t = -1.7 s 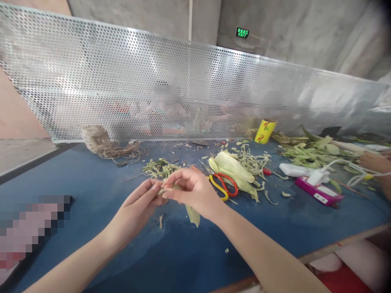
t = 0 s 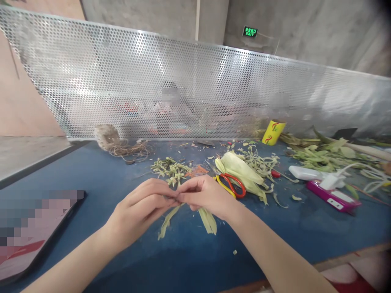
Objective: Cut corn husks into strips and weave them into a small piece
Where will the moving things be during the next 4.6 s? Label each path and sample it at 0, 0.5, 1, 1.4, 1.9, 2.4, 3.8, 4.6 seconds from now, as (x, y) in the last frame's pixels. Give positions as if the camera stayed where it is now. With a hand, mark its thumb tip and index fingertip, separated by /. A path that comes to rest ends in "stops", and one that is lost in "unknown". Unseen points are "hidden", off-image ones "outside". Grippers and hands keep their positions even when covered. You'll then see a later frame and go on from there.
pale green corn husk strips: (181, 202) (179, 200) (177, 202) (176, 195) (177, 193) (181, 199) (178, 200) (171, 204)
left hand: (172, 205)/(177, 208) (172, 194)/(170, 194) (177, 191)/(172, 184) (175, 192)/(163, 180) (178, 191)/(173, 175) (176, 191)/(174, 179) (172, 191)/(170, 175) (173, 186)/(171, 172)
right hand: (175, 198)/(172, 197) (175, 197)/(173, 194) (174, 200)/(172, 201) (174, 192)/(174, 191) (175, 189)/(175, 193) (177, 192)/(178, 197) (182, 190)/(183, 193) (183, 195)/(187, 204)

